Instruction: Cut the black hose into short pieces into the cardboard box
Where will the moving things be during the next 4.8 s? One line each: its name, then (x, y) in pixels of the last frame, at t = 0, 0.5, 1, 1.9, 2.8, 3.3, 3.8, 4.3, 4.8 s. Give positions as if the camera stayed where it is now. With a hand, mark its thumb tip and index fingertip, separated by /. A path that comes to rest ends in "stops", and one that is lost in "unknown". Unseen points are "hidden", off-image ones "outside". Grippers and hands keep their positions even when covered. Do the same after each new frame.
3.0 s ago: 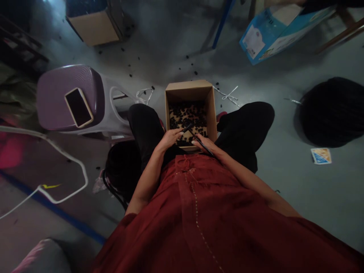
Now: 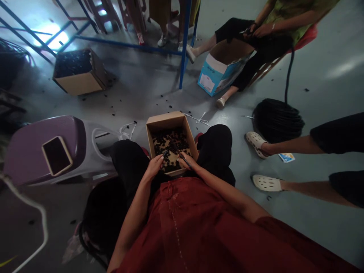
black scissors: (183, 159) (180, 144) (183, 143) (184, 154) (179, 163) stops
long black hose: (163, 155) (171, 159) (172, 162) (163, 158) stops
left hand: (165, 157)/(166, 155) (173, 164)/(174, 155) (172, 170)/(173, 171) (163, 159)/(167, 159) (162, 159)/(164, 156) stops
right hand: (179, 160)/(178, 158) (175, 153)/(176, 151) (177, 149)/(179, 144) (178, 156)/(179, 153) (174, 169)/(175, 161) (175, 168)/(176, 163) (179, 167)/(177, 164) stops

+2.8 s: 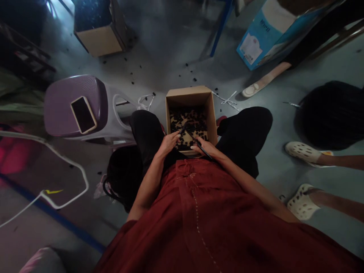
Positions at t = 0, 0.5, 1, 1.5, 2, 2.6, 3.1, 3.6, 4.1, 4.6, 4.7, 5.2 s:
black scissors: (197, 143) (196, 142) (197, 142) (197, 142) (197, 142) (197, 142) (197, 141) (197, 138) (204, 122) (245, 98) (252, 96) (243, 97)
long black hose: (180, 133) (181, 135) (181, 135) (181, 134) (181, 133) (181, 134) (182, 134) (182, 134) (194, 137) (193, 132) (187, 131) (161, 137)
left hand: (181, 135)/(183, 132) (182, 136)/(182, 135) (181, 135)/(183, 135) (180, 136)/(183, 135) (180, 135)/(182, 133) (181, 138)/(183, 134) (181, 138)/(184, 134) (183, 138)/(185, 135) (195, 140)/(196, 142) (174, 154)/(175, 149) (158, 158)/(159, 154) (111, 173)/(109, 173)
right hand: (192, 148)/(193, 140) (193, 147)/(194, 142) (196, 146)/(195, 144) (197, 146)/(195, 144) (197, 146)/(195, 143) (195, 146)/(193, 143) (196, 145)/(194, 143) (196, 143)/(195, 140) (196, 136)/(197, 128) (229, 109)/(234, 101) (236, 107)/(243, 99) (227, 109)/(234, 102)

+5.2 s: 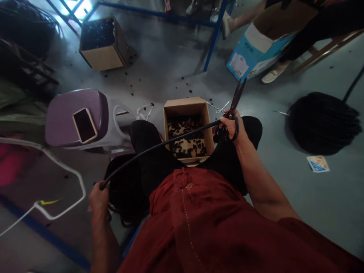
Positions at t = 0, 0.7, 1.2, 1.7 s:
black scissors: (233, 108) (203, 126) (200, 128) (198, 127)
long black hose: (159, 146) (160, 161) (163, 158) (162, 161)
left hand: (110, 183)/(107, 182) (153, 173)/(149, 163) (186, 149)/(186, 143) (184, 146)/(186, 145)
right hand: (220, 119)/(226, 113) (194, 135)/(197, 129) (192, 136)/(195, 131) (190, 137)/(193, 130)

